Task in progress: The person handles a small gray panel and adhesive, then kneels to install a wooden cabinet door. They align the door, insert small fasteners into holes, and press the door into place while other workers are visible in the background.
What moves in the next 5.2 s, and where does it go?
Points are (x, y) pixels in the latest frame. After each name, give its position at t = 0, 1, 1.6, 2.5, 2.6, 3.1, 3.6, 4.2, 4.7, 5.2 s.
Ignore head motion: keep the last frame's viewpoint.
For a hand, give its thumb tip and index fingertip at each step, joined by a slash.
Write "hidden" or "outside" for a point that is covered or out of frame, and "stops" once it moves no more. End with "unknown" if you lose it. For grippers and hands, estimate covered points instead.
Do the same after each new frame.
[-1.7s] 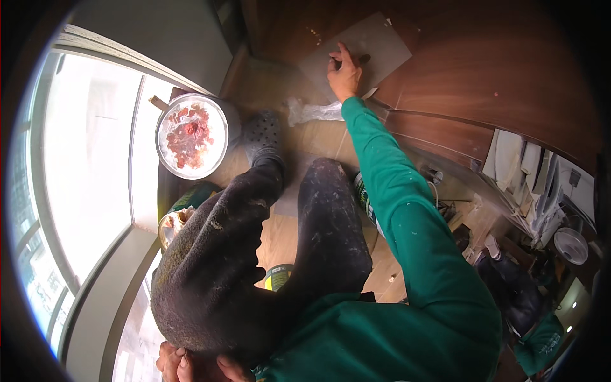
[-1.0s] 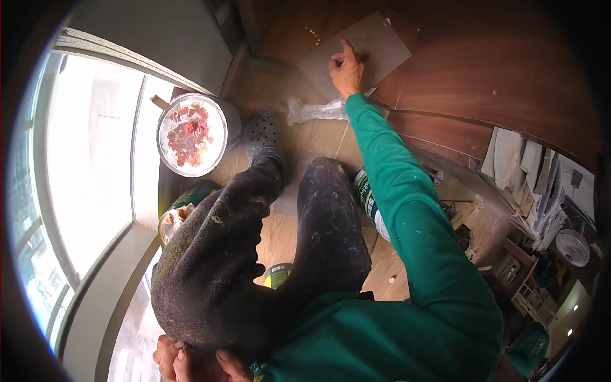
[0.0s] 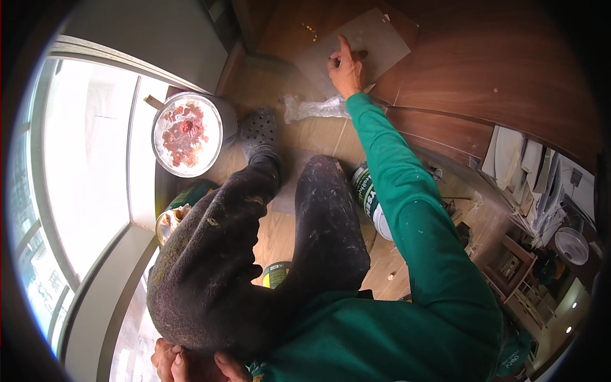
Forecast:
left hand: (209, 364)/(184, 372) (208, 363)/(187, 364) (207, 350)/(167, 350) (204, 349)/(166, 348) (204, 349)/(168, 349) (204, 348)/(168, 349) (201, 344)/(169, 346) (199, 342)/(166, 344) stops
right hand: (333, 60)/(340, 36) (337, 63)/(341, 37) (336, 64)/(338, 41) (339, 70)/(343, 42) (338, 70)/(343, 42) (338, 72)/(338, 47) (340, 75)/(342, 49) (340, 81)/(336, 55) (344, 80)/(349, 52) (345, 78)/(350, 53)

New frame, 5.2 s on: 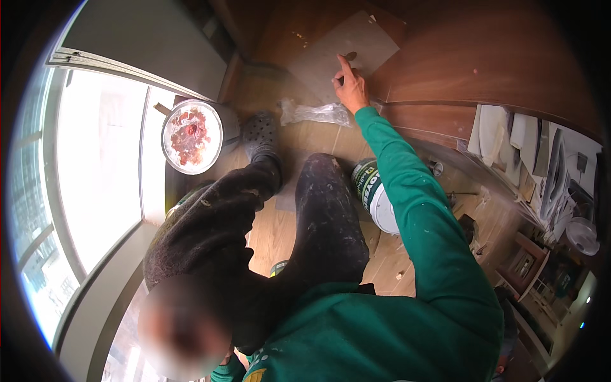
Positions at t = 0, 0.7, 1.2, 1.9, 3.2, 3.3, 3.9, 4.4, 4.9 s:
left hand: (194, 314)/(158, 309) (192, 312)/(157, 308) (190, 312)/(157, 308) (190, 311)/(156, 307) (189, 309)/(155, 306) (189, 309)/(155, 306) (150, 292)/(106, 279) (268, 71)/(268, 53) (287, 72)/(287, 67)
right hand: (338, 80)/(340, 56) (340, 84)/(342, 57) (341, 85)/(356, 58) (347, 79)/(368, 61) (347, 79)/(356, 55) (348, 81)/(356, 57) (350, 82)/(361, 60) stops

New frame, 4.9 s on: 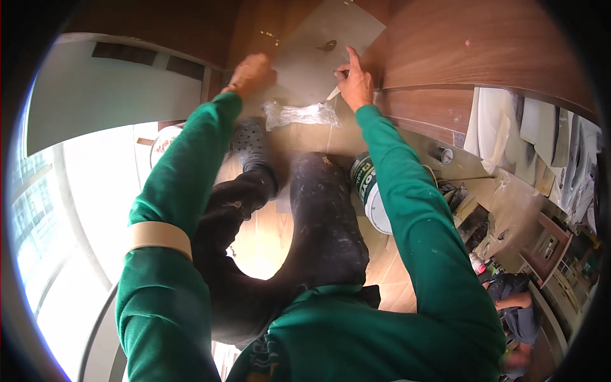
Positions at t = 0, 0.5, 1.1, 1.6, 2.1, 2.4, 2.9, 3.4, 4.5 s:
left hand: (268, 73)/(267, 67) (297, 77)/(297, 76) (306, 99)/(307, 82) (314, 95)/(313, 72) (316, 93)/(312, 72) (314, 93)/(310, 73) (309, 93)/(301, 74) (309, 95)/(303, 77) (314, 91)/(313, 73)
right hand: (339, 71)/(349, 47) (326, 61)/(345, 38) (319, 68)/(335, 43) (320, 69)/(335, 44) (322, 67)/(337, 42) (330, 67)/(343, 45) (319, 64)/(339, 41) (323, 67)/(338, 43) (330, 64)/(343, 44)

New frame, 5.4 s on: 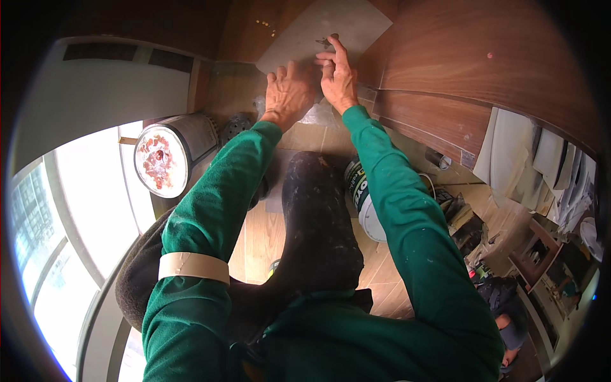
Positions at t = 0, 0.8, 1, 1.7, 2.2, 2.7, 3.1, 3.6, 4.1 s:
left hand: (309, 87)/(308, 67) (302, 84)/(301, 74) (301, 82)/(299, 78) (293, 77)/(299, 70) (293, 77)/(298, 68) (292, 76)/(298, 67) (293, 77)/(297, 67) (291, 72)/(295, 63) (285, 67)/(295, 60)
right hand: (329, 61)/(331, 39) (327, 66)/(327, 42) (330, 66)/(332, 43) (325, 63)/(325, 40) (321, 63)/(322, 40) (323, 62)/(324, 40) (319, 63)/(319, 41) (318, 64)/(325, 38) (305, 66)/(315, 35)

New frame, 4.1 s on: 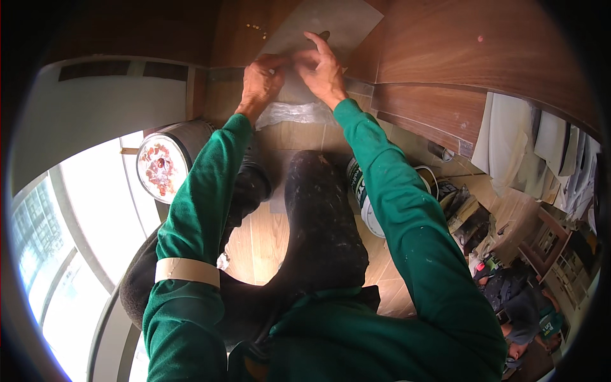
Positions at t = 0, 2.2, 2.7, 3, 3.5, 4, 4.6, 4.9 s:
left hand: (279, 69)/(288, 60) (276, 65)/(275, 58) (293, 66)/(294, 60) (294, 66)/(293, 60) (292, 68)/(292, 62) (285, 73)/(285, 66) (260, 38)/(260, 34) (268, 38)/(263, 34)
right hand: (298, 65)/(305, 34) (332, 62)/(337, 45) (322, 66)/(332, 45) (322, 66)/(333, 44) (322, 66)/(332, 45) (323, 65)/(327, 53) (328, 66)/(333, 45) (328, 64)/(328, 43)

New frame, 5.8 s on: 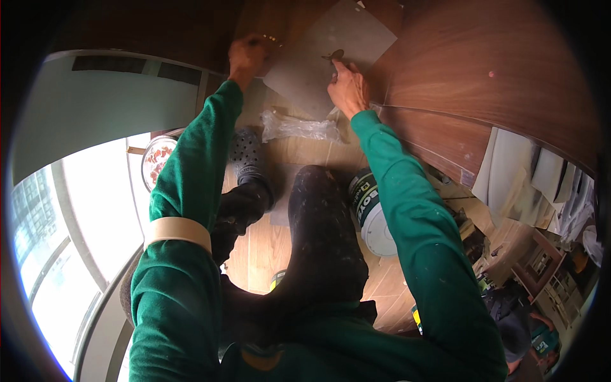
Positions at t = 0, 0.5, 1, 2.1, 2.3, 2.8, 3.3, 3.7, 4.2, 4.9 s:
left hand: (263, 43)/(265, 40) (259, 40)/(265, 35) (251, 26)/(257, 22) unknown
right hand: (336, 78)/(337, 59) (339, 77)/(339, 58) (356, 69)/(354, 49) unknown

